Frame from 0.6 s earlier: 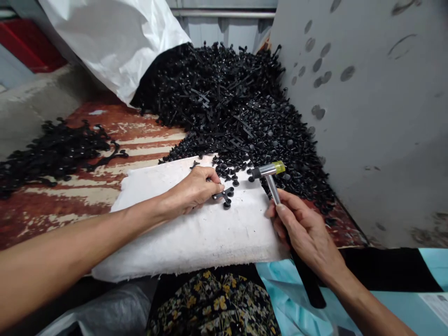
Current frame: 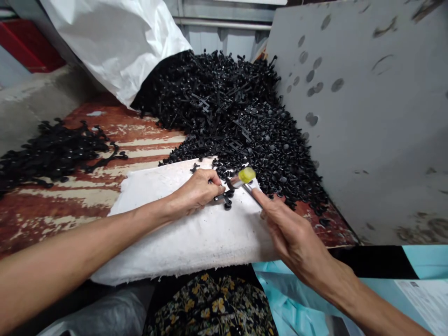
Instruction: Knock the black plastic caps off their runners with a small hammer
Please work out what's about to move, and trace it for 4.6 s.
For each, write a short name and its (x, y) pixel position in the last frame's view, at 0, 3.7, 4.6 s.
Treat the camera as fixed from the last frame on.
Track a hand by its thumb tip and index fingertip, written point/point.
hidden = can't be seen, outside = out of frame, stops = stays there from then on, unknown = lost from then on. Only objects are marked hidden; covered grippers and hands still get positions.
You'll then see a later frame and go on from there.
small hammer with yellow tip: (258, 200) (285, 215) (285, 217)
black plastic branched runner: hidden (178, 160) (179, 172)
left hand: (223, 189)/(221, 188) (191, 162)/(187, 153) (190, 166)/(186, 165)
right hand: (272, 219)/(256, 187) (285, 211)/(281, 199) (283, 215)/(281, 201)

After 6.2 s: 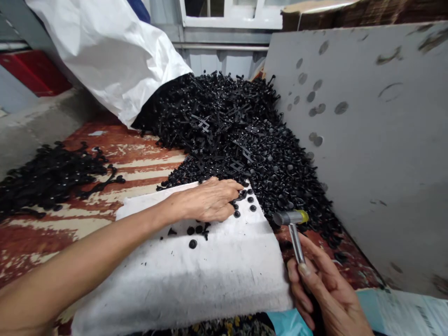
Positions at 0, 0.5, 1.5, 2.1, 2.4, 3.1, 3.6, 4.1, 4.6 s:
small hammer with yellow tip: (300, 258) (298, 259) (300, 259) (300, 259) (301, 260) (302, 271) (298, 277) (297, 315) (236, 331)
black plastic branched runner: hidden hidden hidden hidden hidden (159, 266) (148, 289) (150, 299) (194, 332)
right hand: (299, 256)/(293, 235) (296, 256)/(291, 234) (299, 259)/(292, 235) (299, 260)/(293, 235) (300, 259)/(293, 234) (296, 266)/(294, 239) (289, 270)/(290, 241) (272, 306)/(272, 287) (211, 329)/(218, 321)

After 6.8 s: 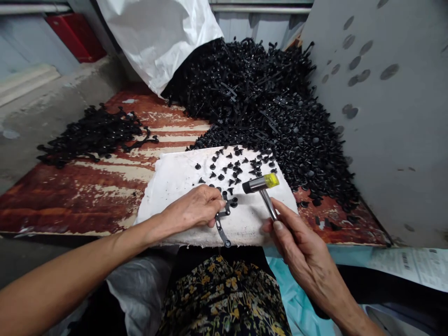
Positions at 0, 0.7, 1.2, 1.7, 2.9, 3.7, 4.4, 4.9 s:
small hammer with yellow tip: (277, 223) (262, 213) (285, 224) (275, 222) (259, 213) (241, 214) (269, 220) (269, 219)
black plastic branched runner: (221, 215) (219, 215) (219, 215) (212, 205) (209, 201) (212, 227) (206, 194) (206, 193)
left hand: (225, 204)/(217, 214) (222, 206)/(213, 214) (221, 207)/(212, 213) (218, 199)/(211, 202) (217, 194)/(210, 199) (221, 220)/(214, 220) (209, 191)/(202, 191) (211, 191)/(202, 191)
right hand: (275, 222)/(267, 200) (280, 237)/(257, 205) (287, 238)/(277, 201) (282, 234)/(271, 199) (279, 238)/(257, 206) (231, 213)/(231, 208) (263, 213)/(258, 210) (263, 212)/(258, 211)

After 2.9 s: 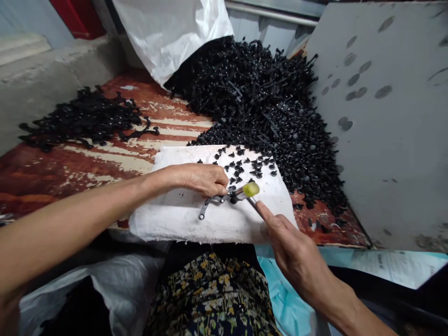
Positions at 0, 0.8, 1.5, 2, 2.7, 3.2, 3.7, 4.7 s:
small hammer with yellow tip: (262, 214) (247, 213) (271, 221) (271, 220) (271, 220) (270, 220) (271, 219) (265, 220)
black plastic branched runner: (212, 199) (217, 225) (210, 192) (209, 191) (211, 191) (212, 190) (210, 191) (211, 195)
left hand: (220, 193)/(213, 197) (229, 218)/(217, 218) (213, 189)/(206, 189) (214, 189)/(206, 188) (215, 189)/(206, 188) (215, 188)/(208, 188) (214, 189)/(207, 189) (213, 192)/(206, 190)
right hand: (280, 239)/(262, 207) (237, 212)/(236, 207) (267, 214)/(260, 211) (267, 213)/(260, 212) (267, 213)/(259, 212) (267, 212)/(259, 210) (267, 212)/(260, 211) (261, 219)/(254, 205)

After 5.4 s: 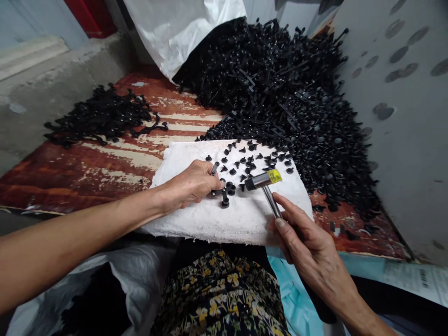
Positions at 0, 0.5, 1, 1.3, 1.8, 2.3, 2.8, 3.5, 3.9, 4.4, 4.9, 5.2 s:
small hammer with yellow tip: (280, 220) (278, 219) (277, 218) (287, 210) (287, 207) (263, 210) (292, 218) stops
black plastic branched runner: (221, 187) (222, 186) (222, 185) (222, 185) (220, 185) (219, 187) (222, 209) (223, 207) (222, 204) (222, 205) (222, 204) (219, 203)
left hand: (225, 184)/(216, 180) (222, 186)/(217, 181) (223, 186)/(219, 181) (222, 185)/(220, 181) (221, 187)/(217, 181) (221, 187)/(215, 184) (231, 193)/(219, 205) (230, 193)/(219, 205) (226, 192)/(216, 203) (229, 192)/(217, 200) (229, 192)/(217, 200) (228, 195)/(214, 197)
right hand: (277, 220)/(271, 194) (274, 219)/(266, 193) (275, 219)/(265, 192) (280, 220)/(273, 182) (284, 225)/(264, 189) (280, 231)/(259, 200) (286, 222)/(280, 195) stops

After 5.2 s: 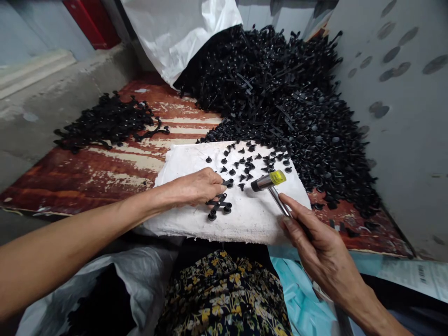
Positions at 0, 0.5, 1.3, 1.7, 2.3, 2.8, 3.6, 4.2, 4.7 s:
small hammer with yellow tip: (288, 217) (273, 200) (259, 195) (260, 191) (273, 191) (271, 185) (258, 205) (250, 203) (274, 207)
black plastic branched runner: (218, 202) (225, 204) (217, 200) (214, 201) (216, 201) (215, 201) (223, 209) (208, 204) (210, 197)
left hand: (228, 194)/(213, 196) (227, 195)/(220, 203) (221, 191)/(213, 196) (220, 192)/(212, 196) (221, 191)/(213, 196) (220, 192)/(210, 196) (239, 197)/(220, 206) (220, 190)/(208, 201) (221, 188)/(214, 196)
right hand: (286, 220)/(276, 193) (278, 210)/(259, 180) (271, 209)/(250, 182) (275, 206)/(254, 176) (282, 209)/(262, 172) (279, 206)/(259, 169) (242, 191)/(238, 175) (240, 201)/(238, 185) (264, 198)/(263, 185)

